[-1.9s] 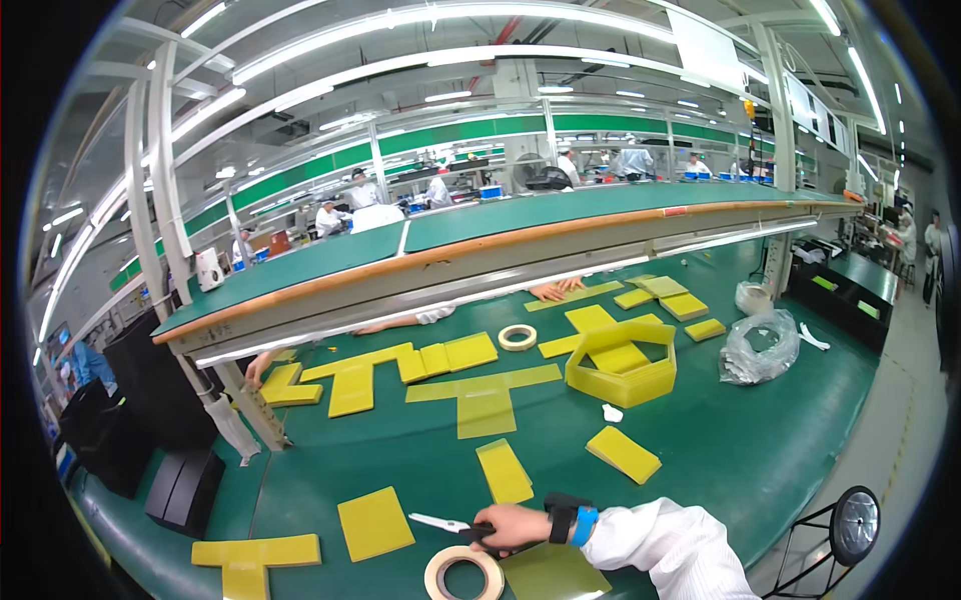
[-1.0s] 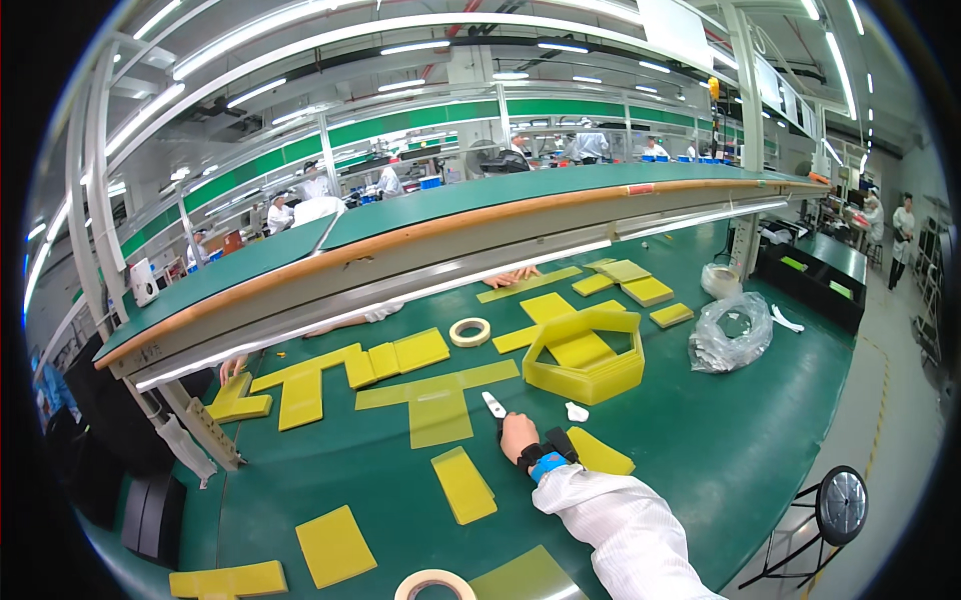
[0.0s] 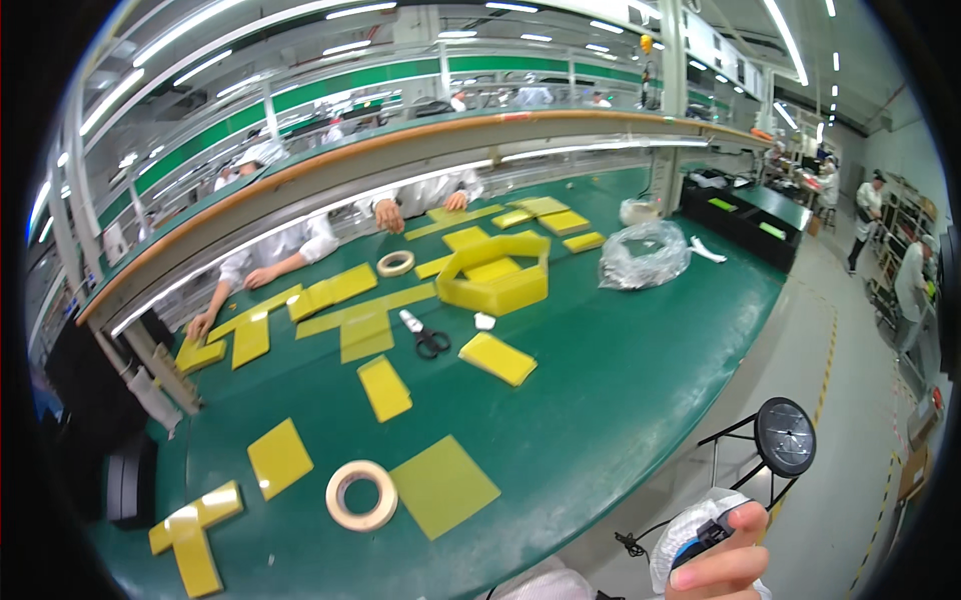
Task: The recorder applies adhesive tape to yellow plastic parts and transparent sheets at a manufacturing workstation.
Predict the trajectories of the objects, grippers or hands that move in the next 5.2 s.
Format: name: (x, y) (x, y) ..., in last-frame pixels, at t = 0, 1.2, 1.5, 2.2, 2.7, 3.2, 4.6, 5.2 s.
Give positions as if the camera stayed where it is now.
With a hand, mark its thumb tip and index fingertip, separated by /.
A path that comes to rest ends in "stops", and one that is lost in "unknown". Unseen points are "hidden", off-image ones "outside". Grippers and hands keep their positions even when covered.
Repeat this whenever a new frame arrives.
cream tape roll: (360, 495) (360, 495) (360, 495) (360, 495) (360, 495) (402, 498) (370, 495) (370, 495)
square translucent yellow sheet: (443, 486) (443, 486) (443, 486) (449, 491) (491, 494) (500, 503) (503, 504) (511, 517)
rectangular translucent yellow sheet: (384, 388) (384, 388) (384, 388) (384, 388) (384, 388) (384, 388) (462, 428) (466, 462)
left hand: outside outside outside (565, 566)/(558, 559) (560, 533)/(518, 518) (570, 537)/(533, 514) (562, 539)/(540, 523) (563, 545)/(545, 525)
right hand: outside (616, 582)/(614, 588) (631, 567)/(628, 572) (442, 503)/(420, 467) (492, 506)/(468, 476) (449, 514)/(438, 495) (495, 447)/(494, 434) (512, 464)/(500, 468)

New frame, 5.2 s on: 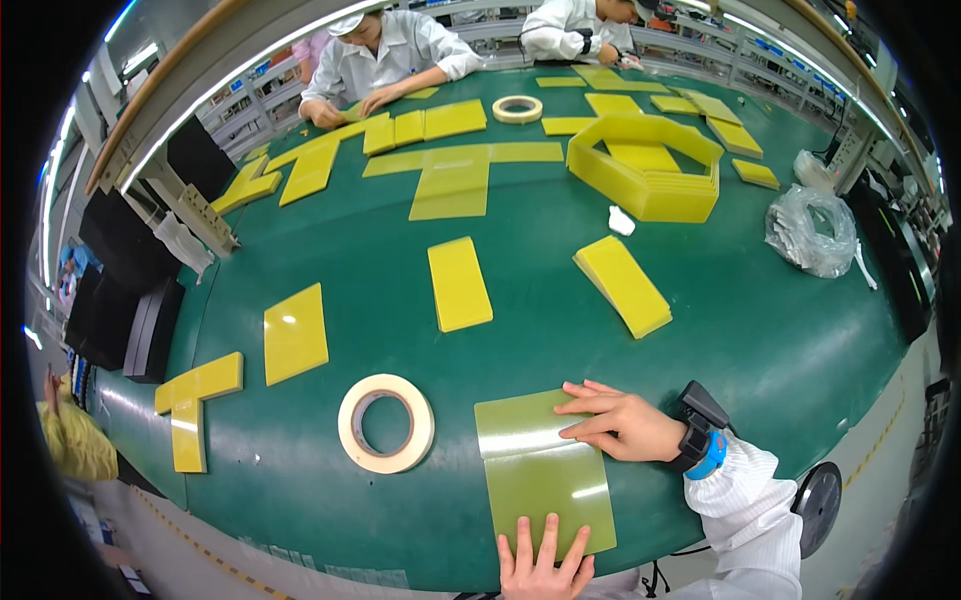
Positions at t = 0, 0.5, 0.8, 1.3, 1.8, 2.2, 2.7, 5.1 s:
right hand: (583, 440)/(566, 440) (586, 425)/(565, 418) stops

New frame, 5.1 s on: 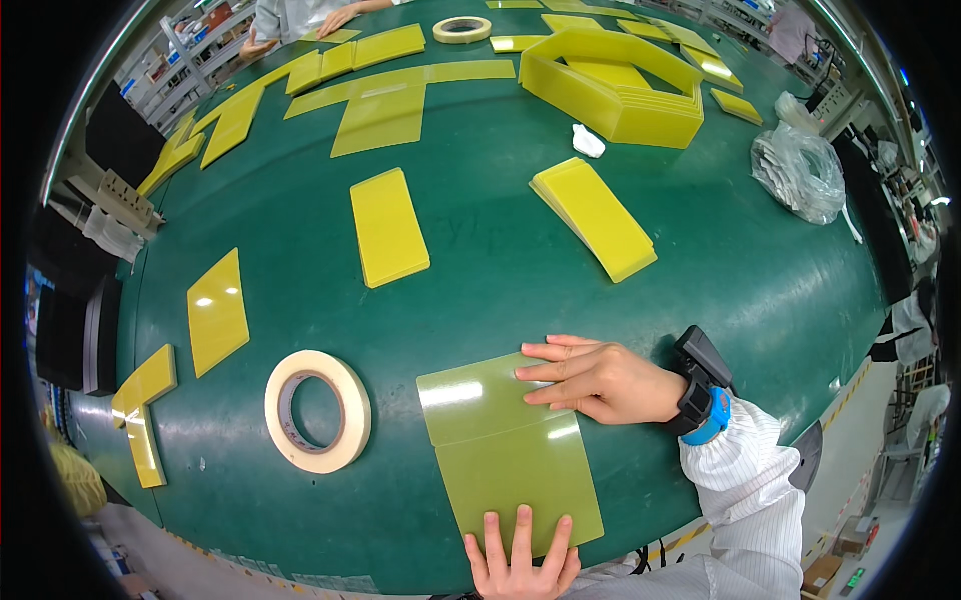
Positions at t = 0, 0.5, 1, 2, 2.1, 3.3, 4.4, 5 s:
square translucent yellow sheet: hidden (518, 487) (520, 487) (525, 488) (527, 487) (536, 474) stops
rectangular translucent yellow sheet: (491, 397) (492, 397) (494, 398) (496, 392) (497, 391) (509, 372) (499, 384) (494, 398)
clear tape strip: hidden hidden hidden hidden hidden (275, 565) (264, 551) (250, 578)
right hand: (559, 407)/(532, 403) (561, 404)/(532, 401) (563, 407)/(532, 402) (548, 447)/(526, 431) (551, 443)/(529, 428) (588, 349)/(569, 346) (558, 418)/(537, 425) (556, 453)/(532, 453)

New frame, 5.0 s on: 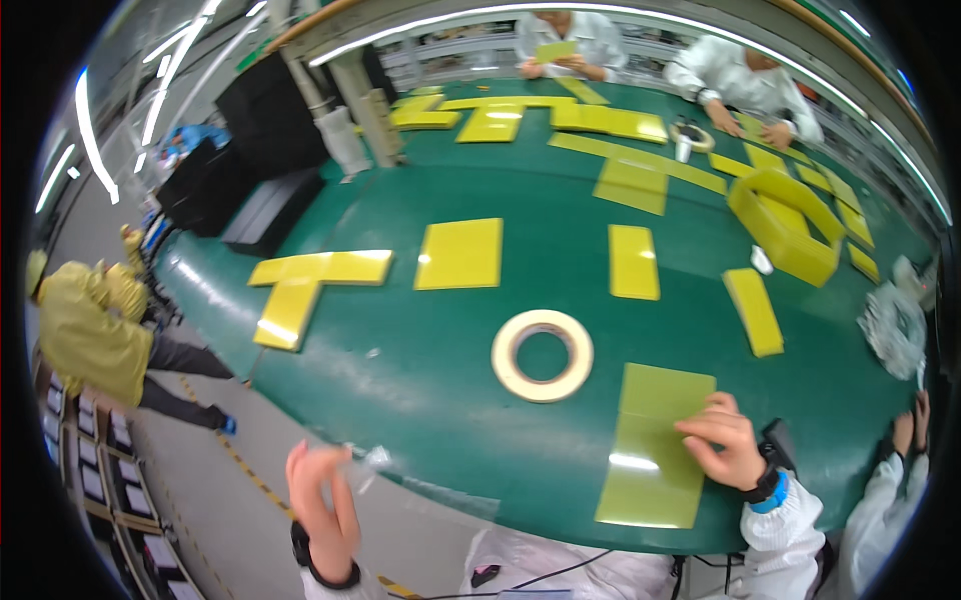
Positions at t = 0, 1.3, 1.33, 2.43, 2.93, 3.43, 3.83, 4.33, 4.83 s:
square translucent yellow sheet: (653, 472) (639, 477) (640, 477) (637, 482) (637, 482) (638, 480) (638, 475) (642, 499) (647, 520)
rectangular translucent yellow sheet: (667, 393) (654, 401) (654, 401) (652, 401) (655, 400) (655, 400) (652, 397) (653, 423) (656, 452)
clear tape strip: (369, 462) (643, 424) (644, 423) (641, 430) (641, 429) hidden hidden hidden (646, 479)
left hand: (347, 482)/(347, 465) (663, 493)/(644, 456) (663, 494)/(643, 456) (665, 495)/(640, 449) (663, 490)/(638, 442) (664, 485)/(638, 440) (665, 502)/(641, 458) (629, 531)/(631, 510) (627, 531)/(631, 513)
right hand: (687, 447)/(676, 438) (662, 421)/(672, 419) (662, 422)/(671, 421) (658, 427)/(668, 426) (659, 423)/(675, 414) (666, 435)/(647, 419) (655, 451)/(643, 414) (636, 495)/(630, 458) (657, 493)/(651, 478)

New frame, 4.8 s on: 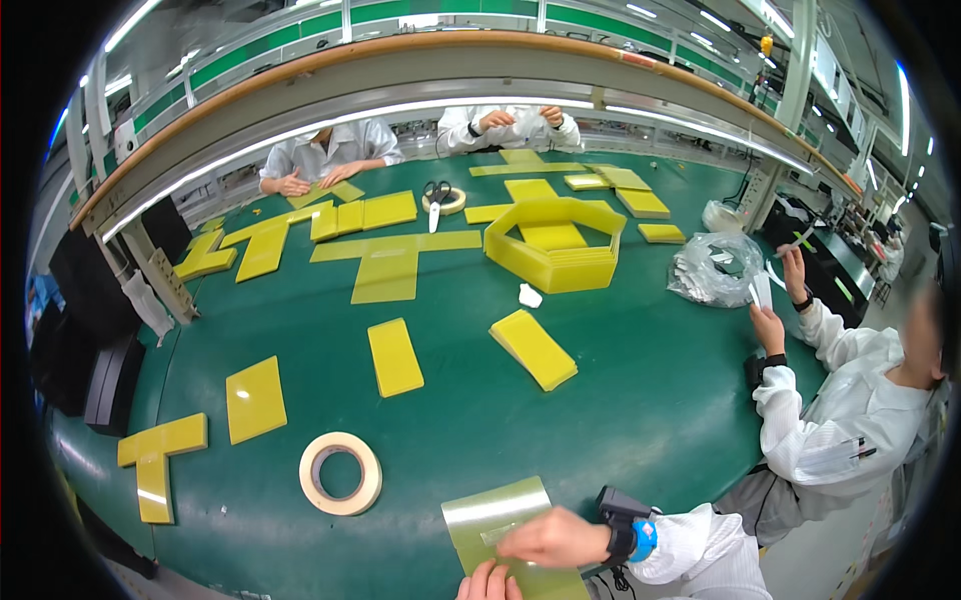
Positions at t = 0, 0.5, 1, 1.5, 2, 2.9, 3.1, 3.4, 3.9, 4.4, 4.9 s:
square translucent yellow sheet: (522, 567) (512, 565) (513, 570) (514, 570) (515, 571) (516, 571) (517, 572) (492, 583) (481, 584) stops
rectangular translucent yellow sheet: (497, 510) (483, 506) (481, 505) (486, 506) (487, 510) (491, 512) (494, 511) (468, 522) (455, 523) stops
rectangular translucent yellow sheet: (533, 348) (531, 347) (550, 396) (573, 462) (578, 466) (581, 464) (583, 463) (571, 473) (549, 485) stops
clear tape strip: (500, 535) (490, 529) (488, 532) (495, 532) (497, 535) (501, 535) (502, 535) (477, 547) (463, 549) stops
left hand: (511, 582)/(504, 567) (517, 575)/(503, 545) (517, 574)/(504, 545) (519, 577)/(508, 543) (522, 579)/(510, 544) (523, 579)/(507, 542) (521, 580)/(507, 544) (497, 591)/(481, 556) (513, 590)/(487, 551) stops
right hand: (518, 543)/(504, 533) (544, 386)/(567, 345) (596, 419)/(587, 382) (592, 499)/(569, 484) (587, 498)/(571, 491) (571, 532)/(543, 510) (574, 534)/(543, 513) (555, 543)/(523, 522) (539, 528)/(515, 498) (533, 533)/(503, 511) (529, 529)/(511, 490)

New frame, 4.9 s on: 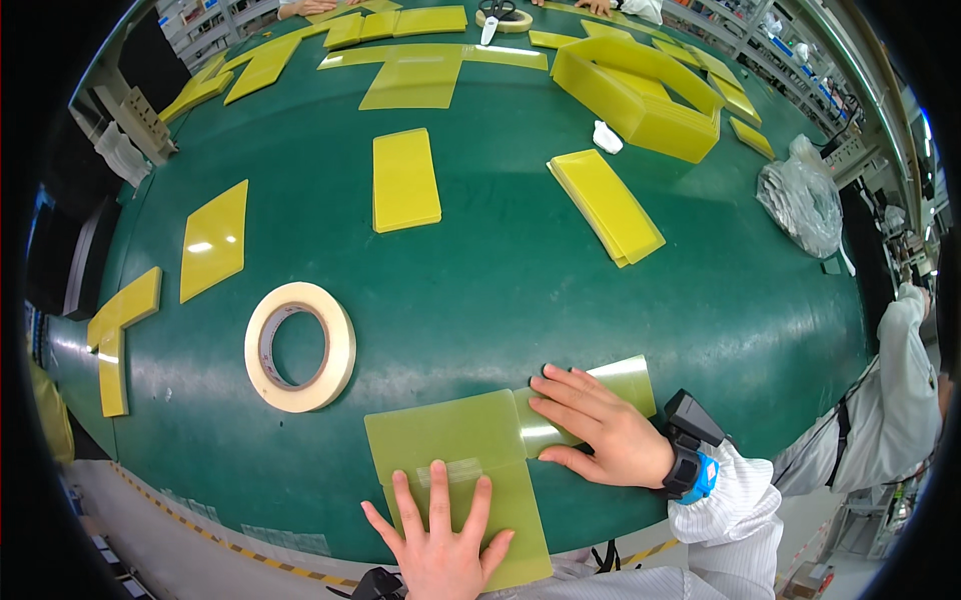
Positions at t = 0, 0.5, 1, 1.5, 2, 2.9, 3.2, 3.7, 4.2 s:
square translucent yellow sheet: (464, 523) (464, 524) (475, 512) (470, 512) (467, 517) (468, 515) (469, 515) (471, 513) (483, 509)
rectangular translucent yellow sheet: (443, 432) (444, 433) (458, 417) (454, 420) (452, 421) (453, 420) (453, 420) (454, 418) (463, 415)
rectangular translucent yellow sheet: (586, 403) (586, 403) (598, 395) stops
clear tape strip: (447, 469) (448, 471) (462, 454) (457, 456) (456, 460) (455, 457) (456, 458) (458, 456) (472, 448)
right hand: (545, 460)/(533, 403) (543, 465)/(517, 430) (550, 448)/(532, 411) (547, 450)/(540, 396) (548, 451)/(535, 406) (553, 443)/(534, 410) (556, 441)/(531, 415) (558, 442)/(531, 413) (560, 438)/(539, 410)

